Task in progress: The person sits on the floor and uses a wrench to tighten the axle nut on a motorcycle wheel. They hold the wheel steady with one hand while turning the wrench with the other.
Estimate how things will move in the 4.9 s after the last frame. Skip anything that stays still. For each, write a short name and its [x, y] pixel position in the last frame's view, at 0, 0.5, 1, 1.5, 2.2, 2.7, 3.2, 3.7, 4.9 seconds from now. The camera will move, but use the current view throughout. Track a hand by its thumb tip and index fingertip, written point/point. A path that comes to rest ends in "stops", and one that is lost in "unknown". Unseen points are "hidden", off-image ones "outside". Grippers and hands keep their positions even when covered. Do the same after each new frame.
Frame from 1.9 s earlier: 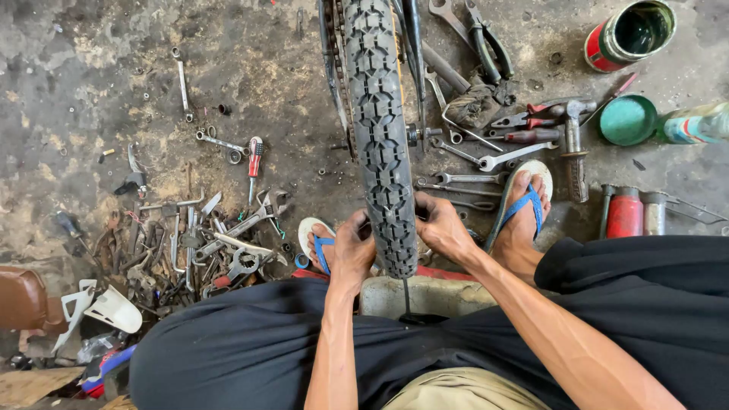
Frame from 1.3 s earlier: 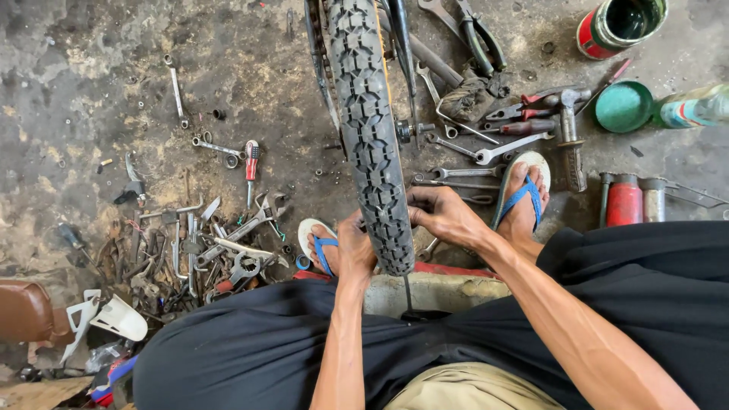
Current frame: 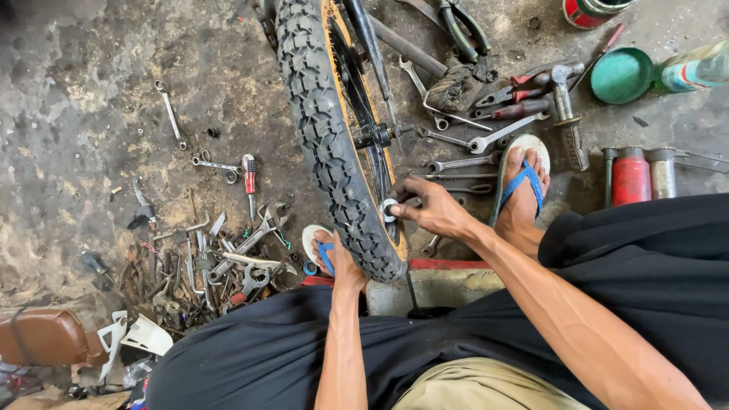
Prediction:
bicycle wheel with black and yellow knobby tire: [342, 137] [348, 139] [354, 139] [352, 137] [354, 135] [354, 133] [352, 131] [352, 127] [382, 148]
left hand: [357, 220]/[366, 214] [369, 221]/[363, 222] [393, 225]/[387, 218] [386, 216]/[379, 213] [390, 217]/[385, 215] [390, 217]/[388, 216] [393, 219]/[396, 227] [406, 218]/[404, 218] [388, 240]/[384, 230]
right hand: [391, 210]/[393, 199] [381, 218]/[384, 218] [375, 223]/[376, 216] [384, 229]/[379, 227] [382, 221]/[389, 231] [389, 216]/[392, 222] [380, 217]/[383, 216] [402, 212]/[391, 202] [390, 247]/[390, 233]

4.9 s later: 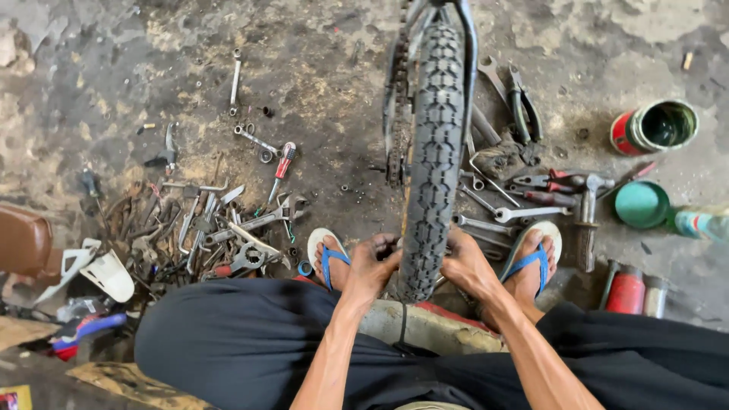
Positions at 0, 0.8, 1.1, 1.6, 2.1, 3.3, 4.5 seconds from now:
small round silver spoke wrench: hidden hidden [423, 243] [413, 231] [426, 230] [431, 229] [432, 231]
bicycle wheel with black and yellow knobby tire: [433, 163] [473, 167] [459, 148] [445, 132] [459, 128] stops
left hand: [412, 250]/[409, 240] [432, 254]/[420, 241] [422, 233]/[415, 235] [405, 231]/[402, 223] [393, 213]/[403, 214] [417, 230]/[422, 221] [401, 238]/[412, 225]
right hand: [417, 256]/[417, 244] [393, 261]/[397, 248] [398, 260]/[403, 247] [407, 248]/[413, 236] [429, 229]/[435, 218] [437, 223]/[438, 216] [436, 227]/[436, 214]

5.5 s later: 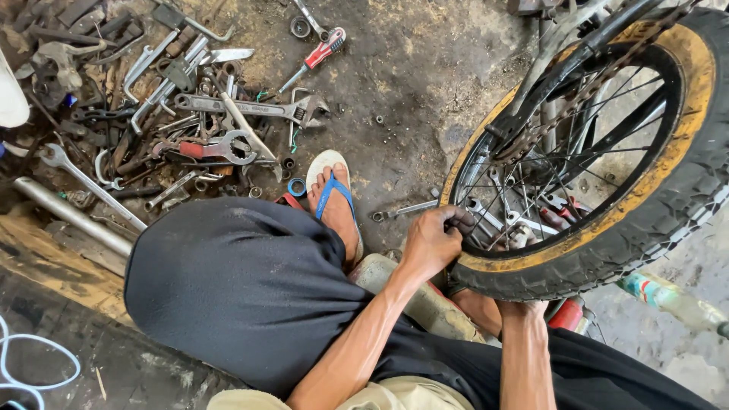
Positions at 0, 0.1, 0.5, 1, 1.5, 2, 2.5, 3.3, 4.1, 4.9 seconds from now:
left hand: [455, 233]/[475, 227] [455, 237]/[475, 232] [466, 223]/[474, 220] [467, 228]/[471, 220] [466, 231]/[467, 217] [479, 233]/[472, 215] [489, 231]/[487, 235] [459, 224]/[470, 213] [473, 231]/[475, 212] [475, 234]/[475, 231]
right hand: [490, 243]/[495, 234] [490, 235]/[495, 227] [482, 233]/[496, 226] [479, 227]/[481, 225] [475, 230]/[477, 222] [477, 223]/[473, 216] [483, 240]/[476, 230] [475, 220]/[473, 211] [489, 231]/[485, 229] [487, 227]/[486, 223]

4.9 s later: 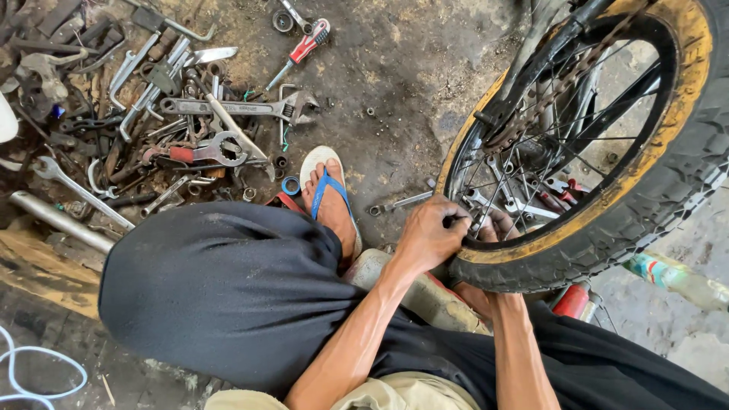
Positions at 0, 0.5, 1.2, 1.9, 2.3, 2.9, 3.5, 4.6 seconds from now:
left hand: [468, 224]/[469, 222] [444, 212]/[459, 205] [452, 227]/[461, 228] [447, 209]/[457, 198] [462, 199]/[465, 206] [459, 195]/[462, 209] [469, 213]/[470, 207] [452, 212]/[462, 206]
right hand: [483, 216]/[481, 212] [490, 211]/[486, 216] [492, 219]/[490, 206] [502, 219]/[493, 216] [487, 218]/[489, 216] [487, 222]/[493, 218] [493, 219]/[487, 220] [481, 220]/[481, 216]

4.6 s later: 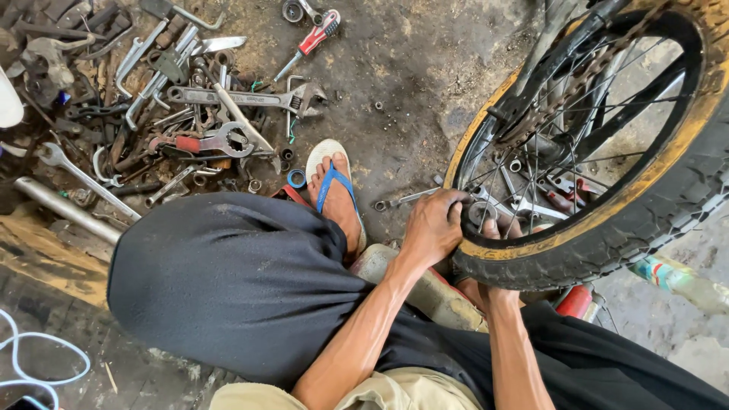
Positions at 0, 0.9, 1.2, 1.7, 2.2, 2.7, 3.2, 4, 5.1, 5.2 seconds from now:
left hand: [457, 208]/[468, 202] [459, 225]/[474, 220] [453, 214]/[464, 187] [453, 221]/[471, 207] [469, 222]/[471, 202] [462, 217]/[471, 208] [453, 216]/[465, 209] [465, 214]/[470, 207] [460, 211]/[466, 191] [461, 211]/[469, 189]
right hand: [486, 216]/[486, 212] [494, 204]/[478, 193] [492, 212]/[480, 207] [496, 213]/[498, 210] [485, 215]/[489, 209] [491, 212]/[496, 208] [508, 205]/[505, 209] [478, 201]/[481, 198] [476, 206]/[486, 200] [484, 197]/[490, 195]

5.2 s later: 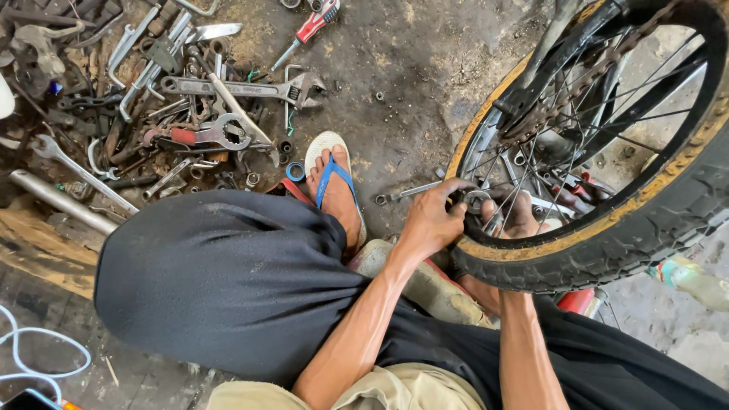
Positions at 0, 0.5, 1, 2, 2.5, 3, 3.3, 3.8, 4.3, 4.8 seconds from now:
left hand: [465, 207]/[474, 185] [467, 207]/[475, 196] [459, 206]/[468, 192] [460, 208]/[474, 194] [454, 208]/[467, 195] [461, 208]/[480, 186] [467, 208]/[477, 190] [468, 215]/[481, 209] [463, 214]/[475, 213] [465, 216]/[472, 196]
right hand: [489, 193]/[496, 191] [485, 195]/[480, 199] [488, 206]/[484, 203] [496, 201]/[493, 198] [494, 208]/[499, 203] [497, 207]/[507, 199] [491, 207]/[497, 205] [497, 211]/[499, 211] [499, 208]/[510, 204] [491, 203]/[492, 197]

